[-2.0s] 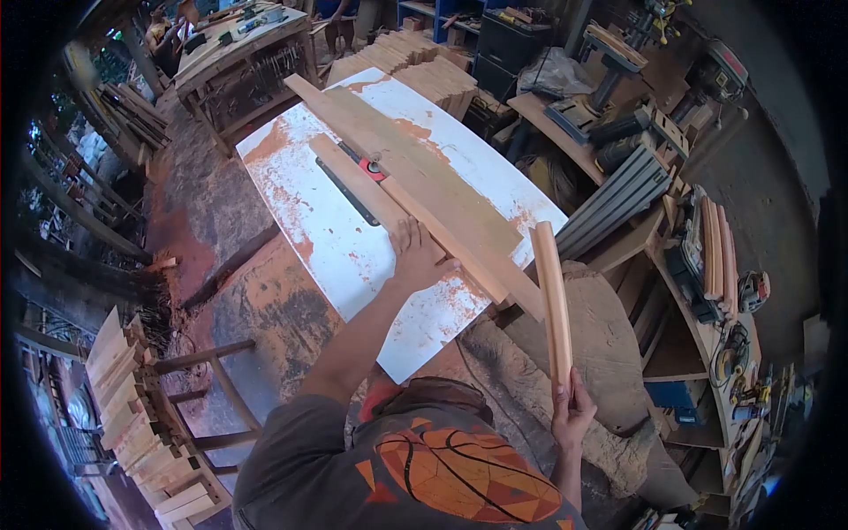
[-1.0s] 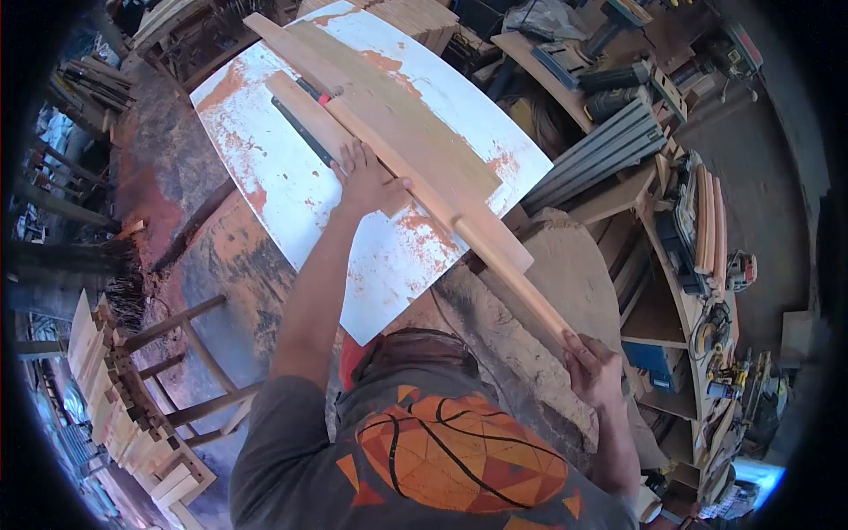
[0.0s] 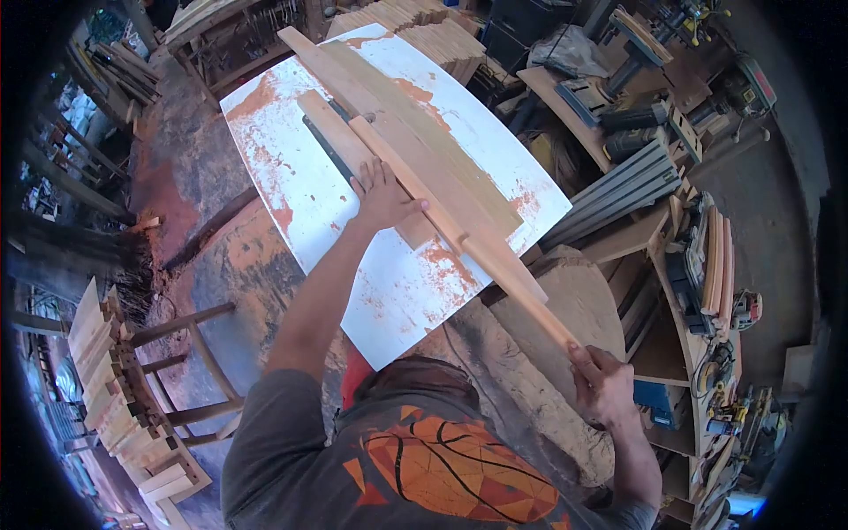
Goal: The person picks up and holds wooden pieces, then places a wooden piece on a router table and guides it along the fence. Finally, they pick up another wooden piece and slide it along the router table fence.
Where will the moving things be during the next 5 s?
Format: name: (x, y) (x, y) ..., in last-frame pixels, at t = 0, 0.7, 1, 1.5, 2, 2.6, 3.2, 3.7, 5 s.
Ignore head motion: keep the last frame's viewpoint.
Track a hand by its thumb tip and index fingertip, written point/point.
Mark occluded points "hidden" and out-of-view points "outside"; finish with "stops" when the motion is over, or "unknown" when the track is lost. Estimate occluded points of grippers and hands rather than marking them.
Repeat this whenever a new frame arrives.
straight wooden strip: (406, 179) (393, 165) (389, 158) (381, 148) (371, 139) (363, 129) (354, 120) (346, 113) (330, 95)
curved wooden stick: (522, 297) (506, 273) (499, 261) (486, 244) (472, 225) (454, 205) (441, 189) (426, 176) (393, 141)
right hand: (582, 369)/(573, 343) (565, 355)/(558, 321) (560, 339)/(550, 308) (550, 326)/(539, 293) (535, 306)/(525, 272) (516, 277)/(508, 249) (503, 264)/(492, 229) (488, 244)/(478, 210) (442, 190)/(436, 166)

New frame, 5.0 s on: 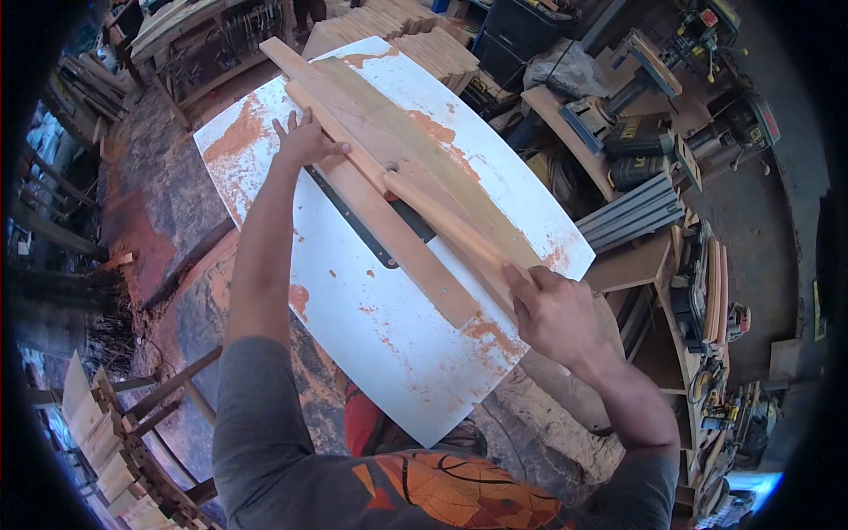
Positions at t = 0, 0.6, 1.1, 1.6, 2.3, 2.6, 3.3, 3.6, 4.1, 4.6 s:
straight wooden strip: (335, 132) (326, 125) (325, 121) (319, 116) (255, 82) (206, 77) (496, 302) (486, 301) (469, 279) (465, 273)
curved wooden stick: (456, 231) (435, 205) (430, 197) (410, 196) (392, 180) (516, 232) (660, 386) (629, 385) (587, 401) (586, 390)
left hand: (350, 154)/(320, 114) (340, 142)/(312, 110) (338, 137)/(306, 99) (333, 135)/(303, 98) (267, 90)/(241, 86) (215, 65)/(214, 65) (534, 354)/(550, 346) (519, 350)/(508, 305) (499, 315)/(457, 277) (494, 317)/(454, 275)
right hand: (520, 297)/(512, 268) (504, 267)/(492, 241) (502, 263)/(490, 233) (486, 264)/(472, 234) (457, 281)/(456, 246) (536, 361)/(549, 337) (633, 445)/(643, 430) (615, 448)/(623, 432) (618, 444)/(622, 433) (623, 437)/(625, 425)

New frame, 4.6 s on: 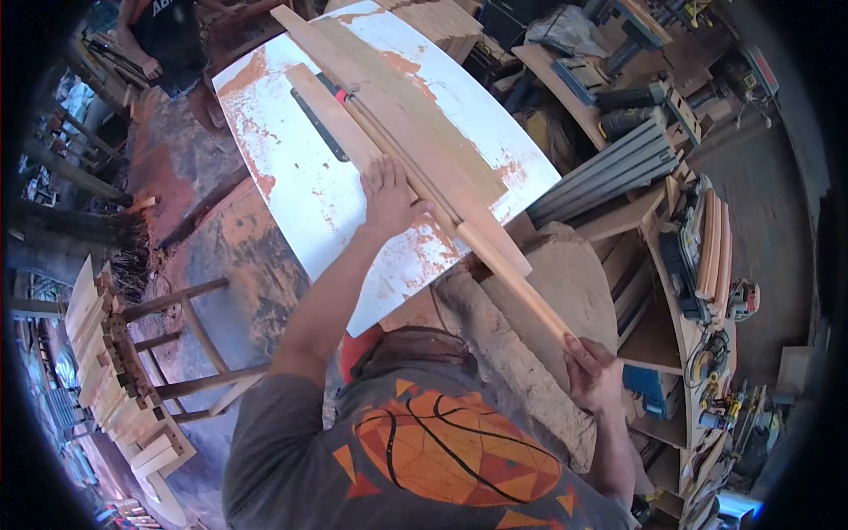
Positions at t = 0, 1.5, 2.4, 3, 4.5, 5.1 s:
straight wooden strip: (401, 163) hidden (354, 109) (342, 97) hidden (304, 56)
curved wooden stick: (518, 285) (482, 230) (449, 186) (429, 162) (378, 107) (346, 76)
right hand: (571, 360)/(570, 339) (548, 303)/(537, 277) (511, 258)/(501, 228) (490, 225)/(480, 199) (425, 149)/(419, 130) (385, 110)/(380, 92)

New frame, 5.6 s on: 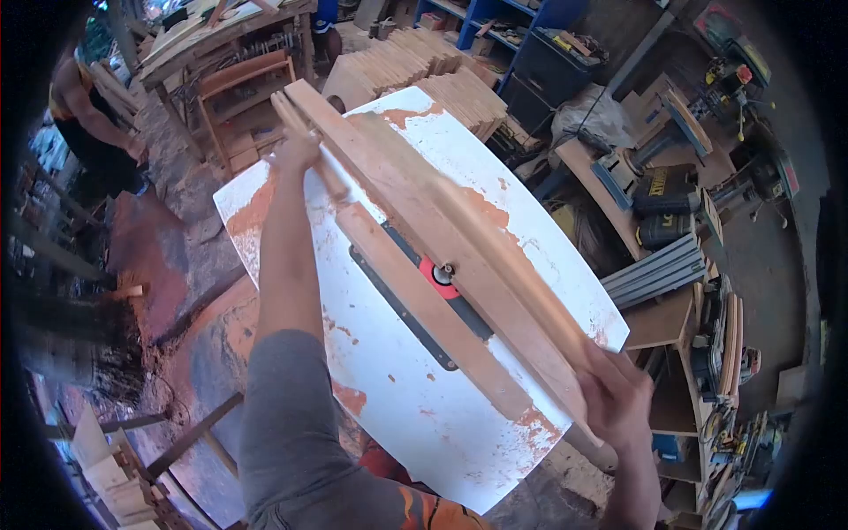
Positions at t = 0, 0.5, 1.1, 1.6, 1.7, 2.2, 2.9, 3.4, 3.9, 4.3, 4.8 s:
straight wooden strip: (307, 143) (231, 139) (289, 441) (404, 466) (479, 439) (551, 402) (549, 403) (564, 415) (577, 428) (567, 418) (544, 397)
curved wooden stick: (519, 276) (654, 378) (646, 403) (651, 397) (655, 386) (671, 414) (654, 413) (658, 416) (661, 429) (653, 436) (624, 474)
left hand: (319, 140)/(287, 132) (248, 154)/(227, 144) (300, 458)/(285, 444) (395, 459)/(400, 453) (470, 444)/(488, 432) (546, 410)/(561, 392) (549, 423)/(555, 412) (564, 430)/(575, 420) (569, 439)/(587, 429) (563, 431)/(569, 422) (549, 420)/(529, 386)
right hand: (587, 376)/(589, 343) (636, 467)/(652, 450) (632, 454)/(639, 444) (632, 448)/(644, 439) (637, 446)/(646, 436) (649, 472)/(660, 457) (642, 471)/(652, 457) (640, 476)/(651, 462) (637, 486)/(647, 473) (631, 491)/(643, 479) (636, 510)/(644, 499)

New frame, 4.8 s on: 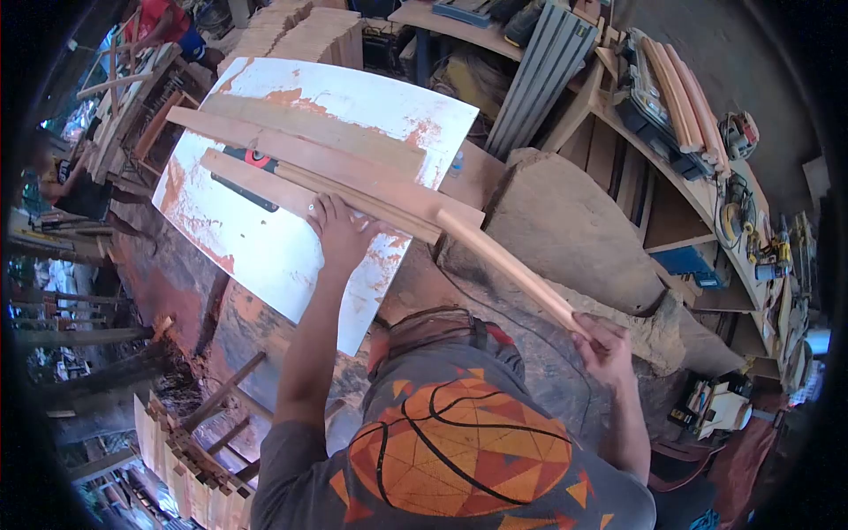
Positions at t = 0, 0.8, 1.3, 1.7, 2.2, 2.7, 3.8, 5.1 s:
straight wooden strip: (356, 201) (346, 198) (324, 191) (322, 186) (320, 184) hidden (300, 177) hidden
curved wooden stick: (514, 270) (503, 269) (470, 252) (464, 246) (466, 240) (463, 237) (430, 224) (368, 194)
left hand: (382, 225)/(330, 195) (382, 223)/(326, 196) (362, 211)/(301, 186) (356, 209)/(299, 183) (355, 208)/(293, 182) unknown
right hand: (577, 335)/(580, 313) (590, 324)/(579, 304) (562, 307)/(545, 286) (553, 302)/(536, 279) (554, 293)/(539, 269) (551, 283)/(538, 259) (522, 272)/(491, 241) (447, 243)/(425, 214)

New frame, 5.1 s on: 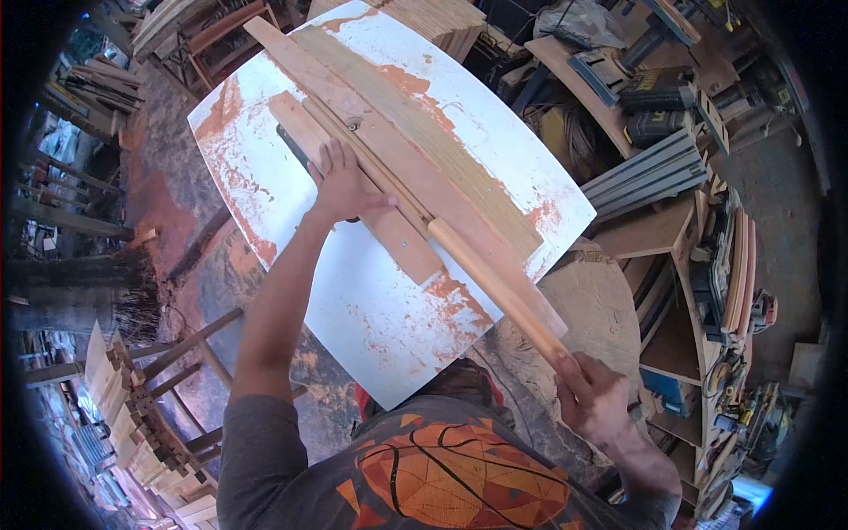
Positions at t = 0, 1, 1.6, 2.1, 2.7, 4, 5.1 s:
straight wooden strip: hidden (335, 129) (318, 114) (308, 102) hidden (293, 83) hidden
curved wooden stick: (504, 293) (454, 237) (422, 206) (393, 182) (357, 152) (539, 340) (637, 458)
right hand: (563, 384)/(562, 357) (526, 329)/(518, 296) (490, 297)/(482, 259) (459, 268)/(454, 231) (416, 221)/(412, 188) (500, 437)/(524, 423) (595, 494)/(602, 487)

